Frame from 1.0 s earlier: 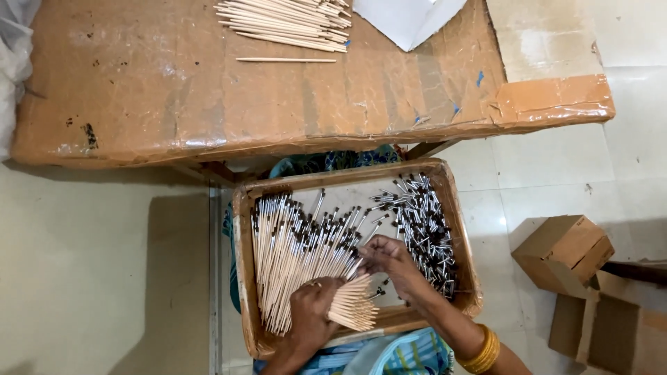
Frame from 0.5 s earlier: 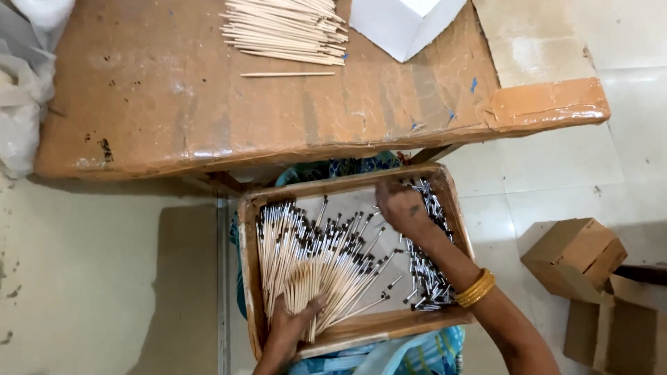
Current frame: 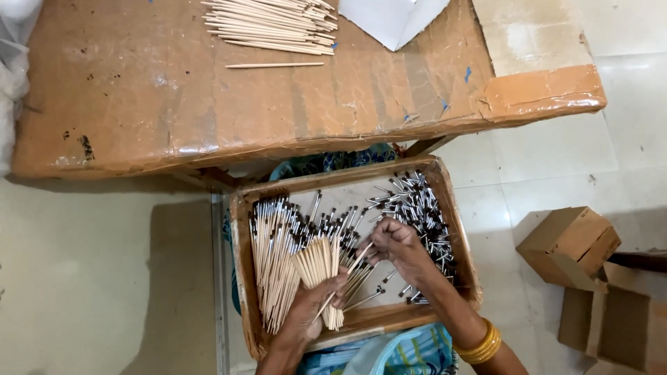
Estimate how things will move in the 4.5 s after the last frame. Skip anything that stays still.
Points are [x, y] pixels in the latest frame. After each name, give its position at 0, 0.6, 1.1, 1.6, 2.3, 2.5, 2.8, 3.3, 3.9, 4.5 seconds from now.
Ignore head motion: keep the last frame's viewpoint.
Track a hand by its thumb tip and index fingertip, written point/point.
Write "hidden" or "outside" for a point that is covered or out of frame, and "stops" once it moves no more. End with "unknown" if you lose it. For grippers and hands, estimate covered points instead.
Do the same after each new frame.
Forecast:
bundle of wooden sticks: [321, 275] [302, 288] [317, 277] [316, 276] [307, 290] [299, 283] [313, 274] [329, 290] [296, 286] [316, 276]
left hand: [341, 280]/[345, 274] [321, 297]/[299, 284] [337, 281]/[338, 275] [339, 283]/[334, 274] [322, 301]/[309, 282] [319, 291]/[300, 283] [336, 278]/[336, 272] [335, 299]/[329, 282] [316, 297]/[302, 280] [336, 278]/[338, 280]
right hand: [377, 234]/[377, 239] [374, 207]/[371, 199] [374, 231]/[370, 233] [370, 240]/[368, 245] [358, 211]/[361, 210] [363, 205]/[362, 201] [372, 229]/[370, 233] [359, 240]/[361, 238] [379, 190]/[376, 177] [376, 229]/[374, 232]

